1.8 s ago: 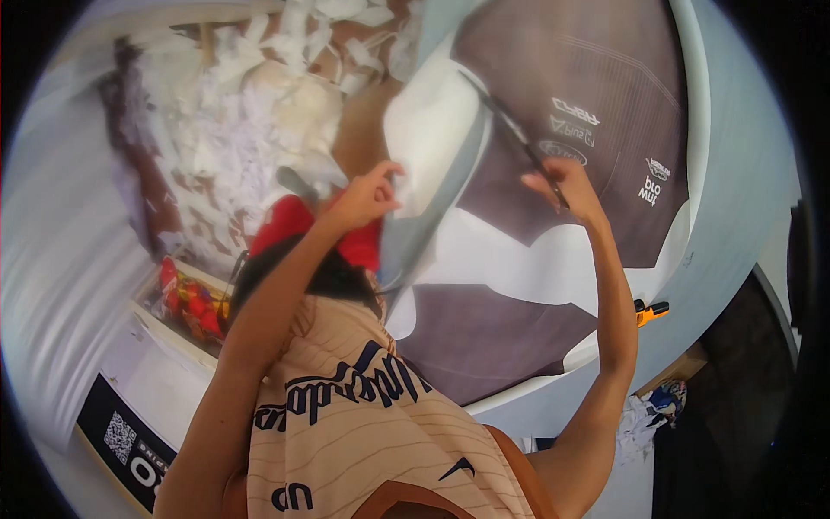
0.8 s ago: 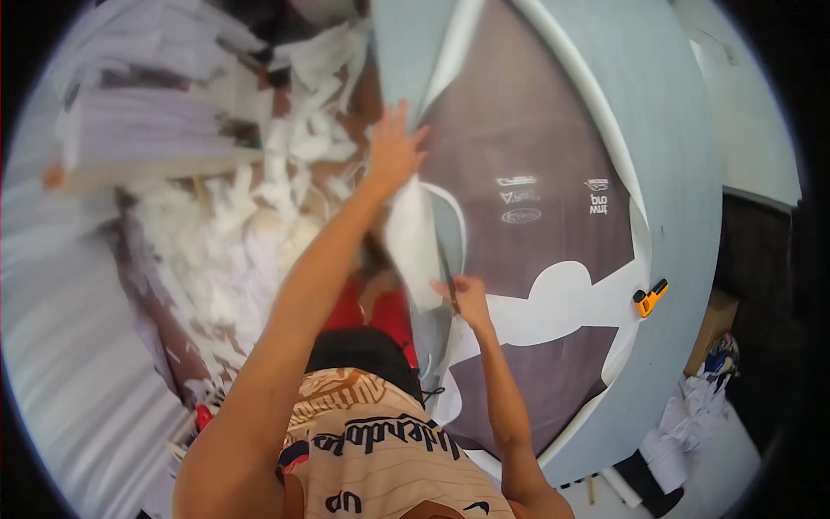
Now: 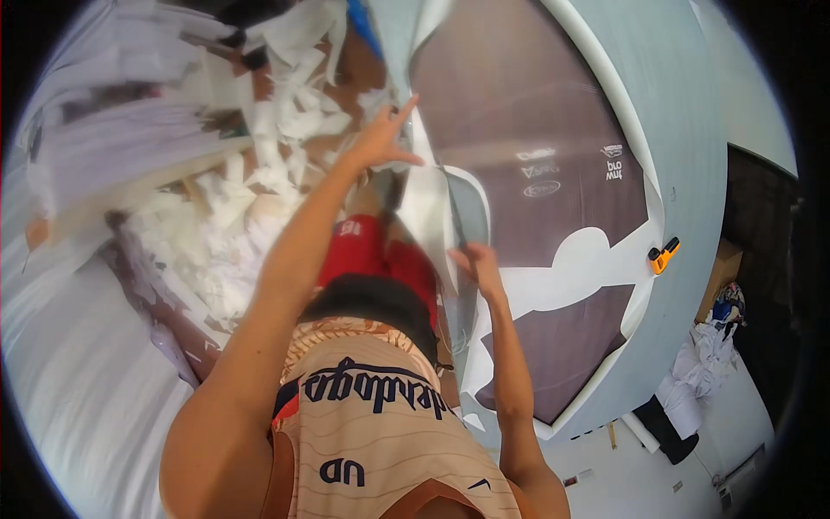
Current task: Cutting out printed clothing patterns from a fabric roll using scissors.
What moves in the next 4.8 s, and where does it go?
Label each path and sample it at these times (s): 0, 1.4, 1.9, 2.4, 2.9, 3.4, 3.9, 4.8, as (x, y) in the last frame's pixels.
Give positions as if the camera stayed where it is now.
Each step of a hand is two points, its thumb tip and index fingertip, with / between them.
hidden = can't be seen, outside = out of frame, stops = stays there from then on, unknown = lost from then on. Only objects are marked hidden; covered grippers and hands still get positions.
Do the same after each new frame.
large black scissors: (462, 237) (443, 186) (440, 163) (434, 149) (430, 146) (431, 158) (466, 140) (509, 128)
printed shirt pattern sheet: (525, 136) (525, 136) (525, 136) (525, 136) (525, 136) (525, 136) (505, 128) (542, 107)
left hand: (422, 161)/(417, 97) (424, 163)/(404, 90) (426, 163)/(403, 90) (424, 168)/(402, 96) (430, 49)/(440, 31) (390, 11)/outside outside outside
right hand: (453, 250)/(458, 263) (433, 211)/(444, 224) (427, 183)/(437, 197) (424, 173)/(432, 186) (419, 171)/(433, 189) (417, 179)/(428, 195) (442, 169)/(458, 187) (473, 101)/(475, 126)

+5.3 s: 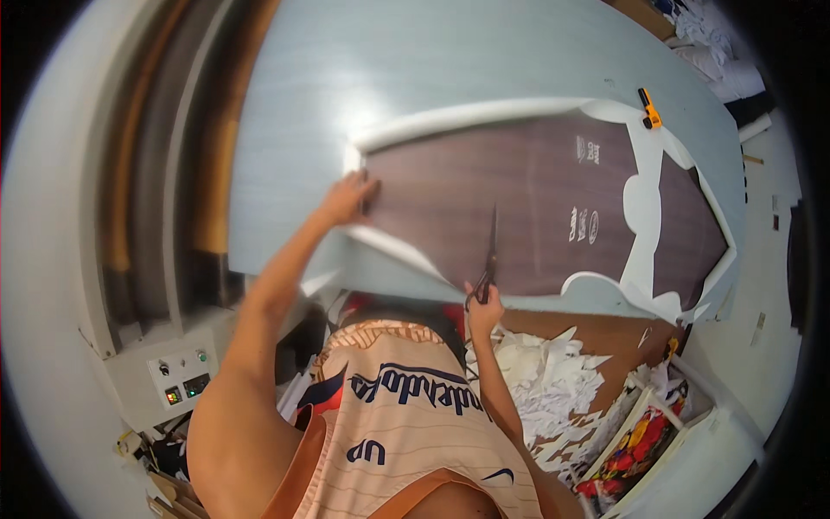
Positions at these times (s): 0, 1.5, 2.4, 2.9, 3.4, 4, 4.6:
large black scissors: (490, 263) (350, 325) (354, 308) (354, 293) (350, 275) (351, 261) (351, 250)
printed shirt pattern sheet: (519, 195) hidden (499, 230) stops
right hand: (467, 284)/(481, 286) (336, 340)/(343, 352) (338, 333)/(345, 341) (339, 315)/(344, 324) (335, 294)/(339, 304) (335, 276)/(342, 287) (336, 264)/(343, 277)

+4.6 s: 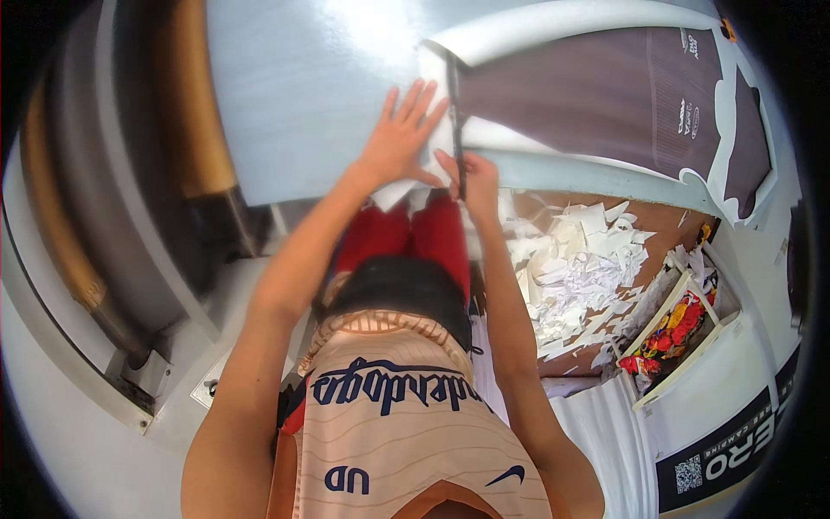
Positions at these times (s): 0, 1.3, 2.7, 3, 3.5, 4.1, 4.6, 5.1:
large black scissors: (456, 130) (458, 118) (439, 60) (438, 49) (423, 27) (407, 1) outside outside
printed shirt pattern sheet: (597, 93) (601, 79) (599, 31) stops
long white paper strip: (438, 130) (438, 112) (425, 66) stops
left hand: (441, 182)/(446, 101) (430, 90)/(434, 13) (418, 87)/(424, 33) (412, 81)/(423, 45) (404, 78)/(411, 42) (395, 80)/(400, 40) (387, 79)/(392, 40) (406, 79)/(410, 44)
right hand: (437, 155)/(448, 172) (437, 148)/(450, 169) (417, 85)/(431, 111) (415, 74)/(433, 101) (401, 50)/(421, 75) (384, 17)/(404, 42) outside/(387, 23) outside/(407, 11)

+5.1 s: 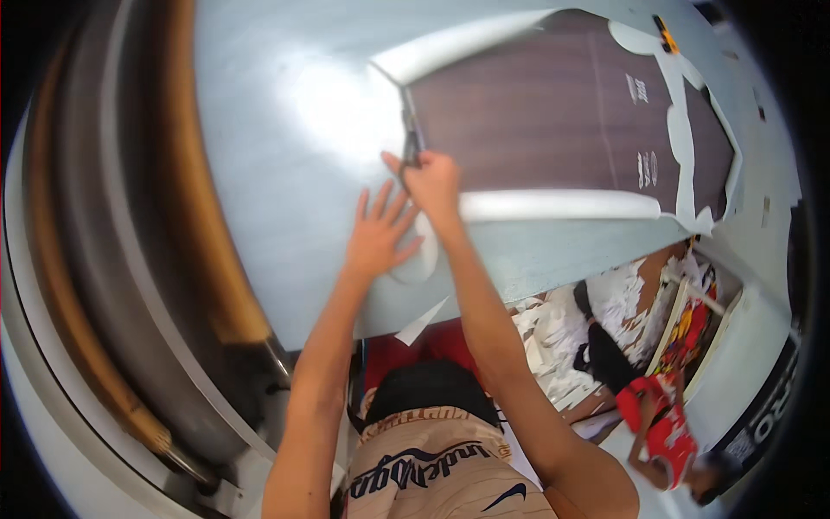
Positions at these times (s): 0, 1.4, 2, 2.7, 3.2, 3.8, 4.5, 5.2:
large black scissors: (411, 136) (429, 212) (499, 314) (546, 151) (535, 242) (524, 214) (514, 252) (525, 291)
printed shirt pattern sheet: (564, 119) (564, 119) (578, 138) (576, 133) (579, 130) (585, 126) (597, 120) (600, 107)
long white paper strip: (393, 136) (353, 130) (357, 153) (365, 126) (341, 120) (371, 114) (372, 116) (358, 109)
left hand: (418, 239)/(415, 207) (403, 169)/(402, 144) (372, 159)/(386, 156) (438, 150)/(411, 136) (393, 114)/(374, 114) (479, 166)/(459, 135) (446, 164)/(416, 131) (454, 156)/(430, 133)
right hand: (384, 159)/(410, 180) (416, 246)/(438, 264) (499, 357)/(516, 352) (529, 201)/(538, 205) (541, 286)/(548, 279) (546, 244)/(535, 263) (536, 278)/(532, 289) (537, 332)/(538, 330)

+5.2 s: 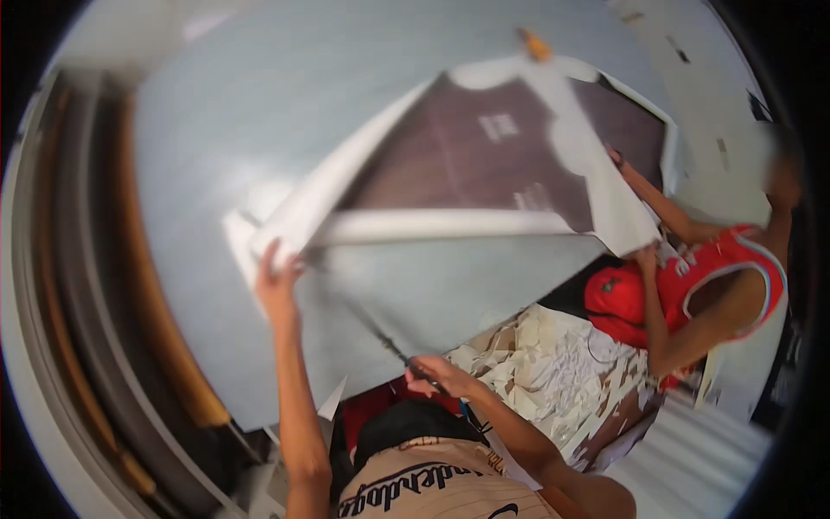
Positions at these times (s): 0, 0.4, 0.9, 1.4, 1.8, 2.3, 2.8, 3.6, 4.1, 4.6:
large black scissors: (393, 348) (378, 329) (386, 325) (385, 325) (364, 320) (383, 358) (402, 301) (402, 312) (401, 276) (376, 267)
printed shirt pattern sheet: (447, 162) (427, 200) (425, 216) (432, 198) (468, 189) (453, 211) (406, 243) (420, 214) (420, 181) (397, 185)
long white paper strip: (240, 234) (240, 240) (242, 248) (251, 246) (261, 251) (281, 254) (287, 276) (283, 255) (282, 225) (286, 232)
left hand: (294, 256)/(282, 241) (317, 294)/(313, 290) (337, 309)/(332, 306) (337, 316)/(331, 312) (334, 310)/(327, 307) (307, 294)/(306, 286) (335, 308)/(332, 298) (344, 274)/(335, 272) (305, 232)/(297, 236) (315, 248)/(299, 247)
right hand: (410, 381)/(416, 380) (400, 371)/(402, 367) (403, 364)/(411, 358) (393, 354)/(409, 352) (375, 355)/(400, 357) (382, 381)/(397, 384) (382, 314)/(386, 319) (407, 335)/(415, 342) (413, 301)/(424, 303) (399, 287)/(407, 286)

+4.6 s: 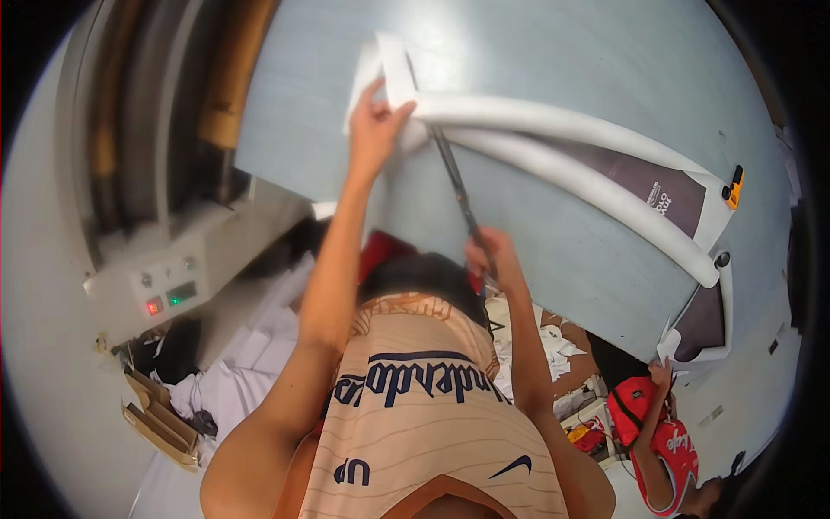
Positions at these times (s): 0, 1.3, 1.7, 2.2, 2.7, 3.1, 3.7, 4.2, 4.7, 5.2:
large black scissors: (462, 197) (442, 217) (444, 217) (448, 242) (500, 326) (479, 365) (501, 374) (652, 244) (638, 279) (595, 305)
printed shirt pattern sheet: (597, 162) (567, 169) (567, 169) (567, 169) (618, 185) (607, 226) (542, 225) (621, 260) (619, 267) (617, 278)
long white paper strip: (392, 58) (387, 96) (386, 105) (311, 164) (292, 194) hidden hidden hidden hidden hidden
left hand: (411, 108)/(393, 88) (416, 186)/(415, 166) (421, 197)/(419, 178) (357, 233)/(347, 218) (449, 156)/(458, 131) (408, 180)/(420, 160) (419, 173)/(424, 163) (522, 232)/(576, 205) (583, 195)/(605, 149) (572, 267)/(600, 248)
right hand: (464, 247)/(472, 252) (436, 251)/(444, 264) (436, 247)/(447, 260) (442, 276)/(457, 287) (479, 338)/(483, 351) (452, 373)/(445, 383) (478, 379)/(471, 385) (616, 271)/(620, 271) (614, 288)/(619, 291) (571, 319)/(583, 321)

